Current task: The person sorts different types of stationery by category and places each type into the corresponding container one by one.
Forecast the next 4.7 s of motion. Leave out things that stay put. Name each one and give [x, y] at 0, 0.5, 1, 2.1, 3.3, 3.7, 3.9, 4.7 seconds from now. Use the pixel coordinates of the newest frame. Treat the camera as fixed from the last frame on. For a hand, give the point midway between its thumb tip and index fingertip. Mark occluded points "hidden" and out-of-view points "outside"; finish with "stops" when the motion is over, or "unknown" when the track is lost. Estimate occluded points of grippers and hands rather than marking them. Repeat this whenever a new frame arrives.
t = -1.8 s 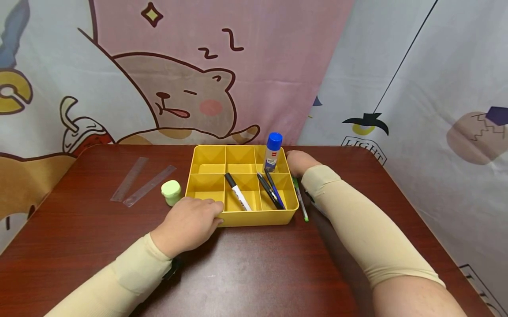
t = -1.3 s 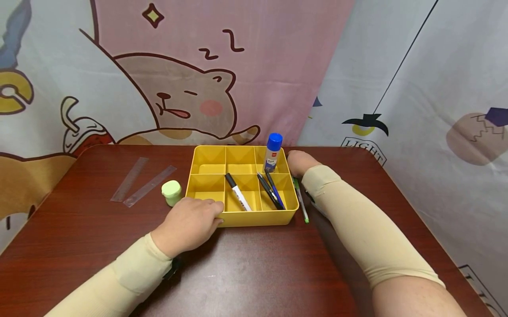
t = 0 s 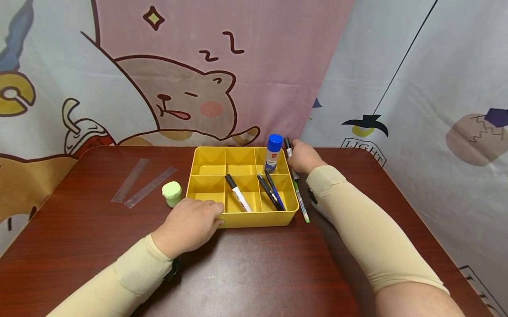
white marker with black cap: [291, 158] [291, 156] [292, 150] [296, 133] [289, 140] [278, 146] [271, 149] [255, 163]
right hand: [294, 152] [294, 150] [293, 145] [298, 128] [293, 134] [280, 140] [274, 143] [257, 158]

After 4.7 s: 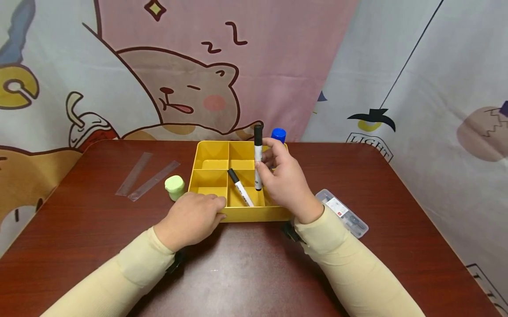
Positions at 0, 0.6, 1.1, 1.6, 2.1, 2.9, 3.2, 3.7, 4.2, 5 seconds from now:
white marker with black cap: [258, 158] [247, 169] [241, 175] [239, 179] [239, 182] [237, 185] stops
right hand: [259, 153] [248, 165] [241, 172] [239, 177] [238, 181] [235, 178] stops

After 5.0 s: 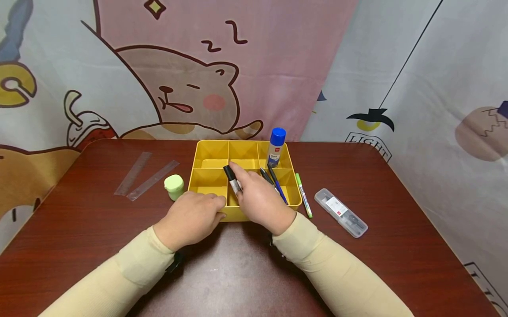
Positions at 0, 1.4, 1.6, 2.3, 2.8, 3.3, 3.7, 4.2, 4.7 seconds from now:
right hand: [235, 177] [319, 150] [315, 155] [305, 172] [302, 177] [300, 179] [301, 181] [299, 183] [299, 186]

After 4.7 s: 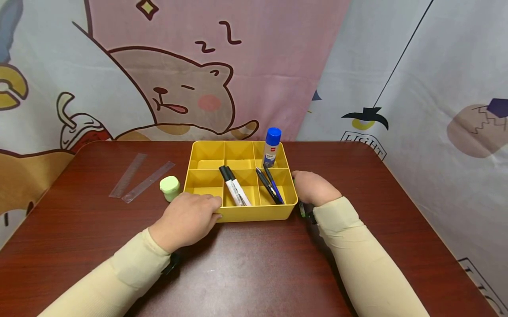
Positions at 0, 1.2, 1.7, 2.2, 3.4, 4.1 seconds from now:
slim marker with green cap: [300, 202] hidden [298, 177] [297, 169] [295, 161] [293, 161]
right hand: [295, 186] [300, 183] [300, 176] [302, 174] [300, 165] [297, 164]

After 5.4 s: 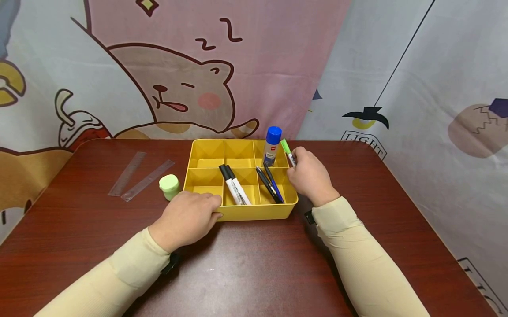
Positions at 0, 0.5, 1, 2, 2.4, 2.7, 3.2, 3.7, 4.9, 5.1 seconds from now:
slim marker with green cap: [292, 160] [292, 161] [292, 161] [289, 159] [286, 157] [280, 157] [270, 157] [251, 166] [234, 183] [234, 183]
right hand: [296, 163] [296, 163] [295, 163] [292, 161] [289, 159] [284, 159] [272, 158] [253, 168] [234, 183] [234, 183]

